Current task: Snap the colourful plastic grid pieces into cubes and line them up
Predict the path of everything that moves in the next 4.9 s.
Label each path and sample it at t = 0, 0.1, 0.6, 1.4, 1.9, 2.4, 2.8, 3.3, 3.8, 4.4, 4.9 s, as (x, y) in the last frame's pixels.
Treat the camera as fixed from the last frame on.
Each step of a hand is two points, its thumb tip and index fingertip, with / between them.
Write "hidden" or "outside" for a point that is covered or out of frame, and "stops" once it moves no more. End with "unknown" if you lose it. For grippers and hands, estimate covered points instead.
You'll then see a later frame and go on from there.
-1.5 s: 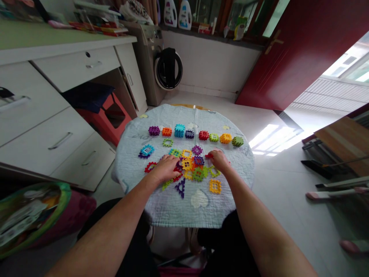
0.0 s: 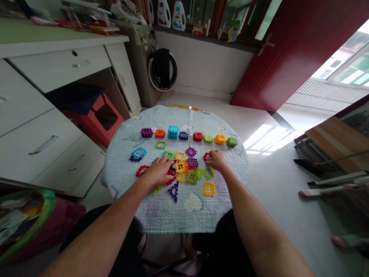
red square piece with white centre: (208, 157) (209, 157) (207, 157) (202, 134) (198, 133) stops
left hand: (172, 177)/(173, 164) (172, 177)/(174, 164) (173, 176)/(175, 164) (172, 175)/(175, 162) (172, 175)/(175, 163) (171, 174)/(175, 163) (169, 177)/(171, 166) (169, 171)/(171, 165) (175, 169)/(173, 163) (176, 167)/(176, 165) (172, 162)/(173, 158)
right hand: (207, 161)/(209, 156) (208, 162)/(210, 156) (206, 161)/(208, 157) (201, 140)/(202, 132) (198, 140)/(197, 132) (199, 146)/(199, 136) (202, 170)/(196, 160) (198, 165)/(192, 162) (207, 159)/(203, 153) (185, 166)/(182, 160) (188, 165)/(184, 160)

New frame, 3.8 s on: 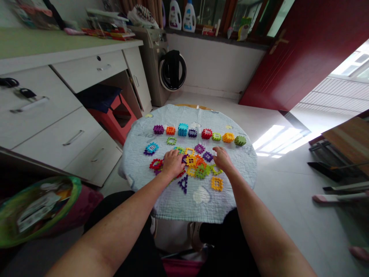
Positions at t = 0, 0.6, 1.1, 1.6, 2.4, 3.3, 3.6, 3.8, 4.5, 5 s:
dark purple square frame piece: hidden (186, 158) (185, 156) (185, 154) (189, 154) (195, 154) (197, 151) (212, 146) (208, 154) (207, 155)
left hand: (185, 164)/(183, 158) (186, 162)/(186, 160) (182, 157)/(183, 153) (181, 154)/(182, 153) (186, 154)/(186, 152) (192, 158)/(193, 154) (193, 158)/(194, 154) (190, 157)/(191, 154) (190, 155)/(189, 153) (188, 155)/(188, 152)
right hand: (215, 156)/(212, 150) (194, 161)/(191, 155) (198, 160)/(194, 156) (198, 162)/(193, 159) (191, 163)/(192, 149) (188, 160)/(192, 146) (190, 157)/(196, 145) (206, 150)/(210, 142) (206, 159)/(210, 152) (206, 160)/(210, 155)

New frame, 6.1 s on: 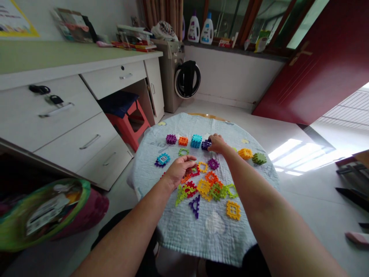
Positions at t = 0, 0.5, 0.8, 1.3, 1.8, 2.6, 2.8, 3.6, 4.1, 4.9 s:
dark purple square frame piece: hidden hidden hidden hidden hidden hidden hidden (166, 163) (196, 170) (214, 170)
cyan square piece with white centre: (163, 159) (163, 159) (163, 159) (163, 159) (163, 159) (166, 161) (167, 162) (187, 182) stops
dark purple triangle piece: (195, 205) (195, 205) (195, 205) (195, 205) (194, 204) (209, 193) stops
left hand: (195, 164)/(195, 160) (194, 163)/(195, 160) (193, 163)/(194, 159) (188, 167)/(190, 164) (170, 181)/(173, 175) (174, 165)/(176, 157) (165, 163)/(162, 153) (165, 169)/(163, 160) (196, 181)/(195, 166) (196, 181)/(197, 173)
right hand: (208, 149)/(209, 141) (207, 149)/(207, 142) (208, 148)/(208, 137) (214, 203)/(210, 194) (200, 226)/(190, 213) (212, 208)/(207, 194) (212, 208)/(207, 194) (212, 209)/(207, 195) (205, 187)/(204, 178) (209, 177)/(211, 166)

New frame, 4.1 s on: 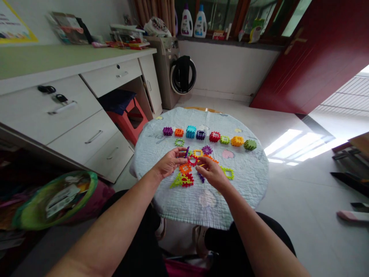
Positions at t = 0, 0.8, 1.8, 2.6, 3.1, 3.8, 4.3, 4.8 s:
dark purple square frame piece: (187, 152) (205, 154) (199, 133) stops
cyan square piece with white centre: (174, 154) (174, 154) (174, 154) (174, 154) (174, 154) (172, 149) stops
left hand: (188, 161)/(187, 150) (189, 163)/(190, 157) (184, 156)/(185, 152) (183, 160)/(185, 155) (184, 185)/(191, 176) (183, 160)/(185, 153) (173, 152)/(170, 144) (187, 161)/(192, 158)
right hand: (196, 167)/(196, 161) (201, 160)/(203, 151) (202, 137)/(200, 132) (213, 182)/(208, 174) (207, 184)/(202, 172) (209, 182)/(206, 177) stops

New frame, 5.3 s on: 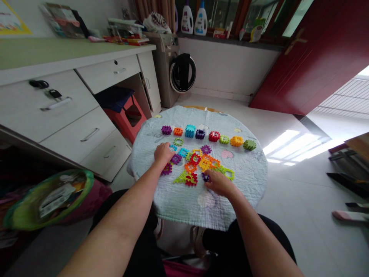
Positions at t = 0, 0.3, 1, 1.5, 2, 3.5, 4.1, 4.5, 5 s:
cyan square piece with white centre: (172, 148) (174, 146) (168, 146) (165, 146) hidden (167, 146) (192, 126) stops
cyan square grid piece: (183, 152) (183, 152) (183, 152) (186, 153) (177, 142) (167, 148) (193, 128) stops
left hand: (173, 151)/(170, 146) (173, 149)/(171, 148) (170, 145)/(172, 142) (182, 157)/(188, 149) (178, 147)/(178, 138) (163, 149)/(168, 144) (187, 130)/(194, 124) (187, 130)/(194, 124) (185, 143)/(188, 135)

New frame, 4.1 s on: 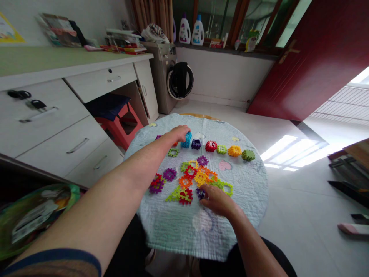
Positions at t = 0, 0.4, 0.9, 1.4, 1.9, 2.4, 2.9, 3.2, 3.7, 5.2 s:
red square frame piece: (156, 181) (156, 181) (156, 181) (156, 181) (156, 181) (156, 180) (156, 180) (156, 176) (152, 170) (152, 170)
purple square grid piece: (156, 187) (156, 187) (156, 187) (156, 187) (156, 187) (156, 187) (156, 187) (156, 187) (157, 187) (172, 174)
left hand: (182, 140)/(189, 134) (182, 140)/(190, 133) (179, 156)/(183, 146) (185, 201)/(192, 189) (183, 187)/(189, 180) (171, 180)/(172, 168) (152, 191)/(159, 174) (153, 182)/(157, 175) (155, 194)/(161, 181) (167, 178)/(175, 168)
right hand: (204, 201)/(199, 193) (204, 201)/(200, 193) (204, 202)/(200, 193) (203, 201)/(199, 191) (205, 201)/(201, 189) (205, 202)/(201, 191) (204, 193)/(201, 189) (204, 196)/(201, 189) (203, 197)/(200, 191) (203, 200)/(199, 192)

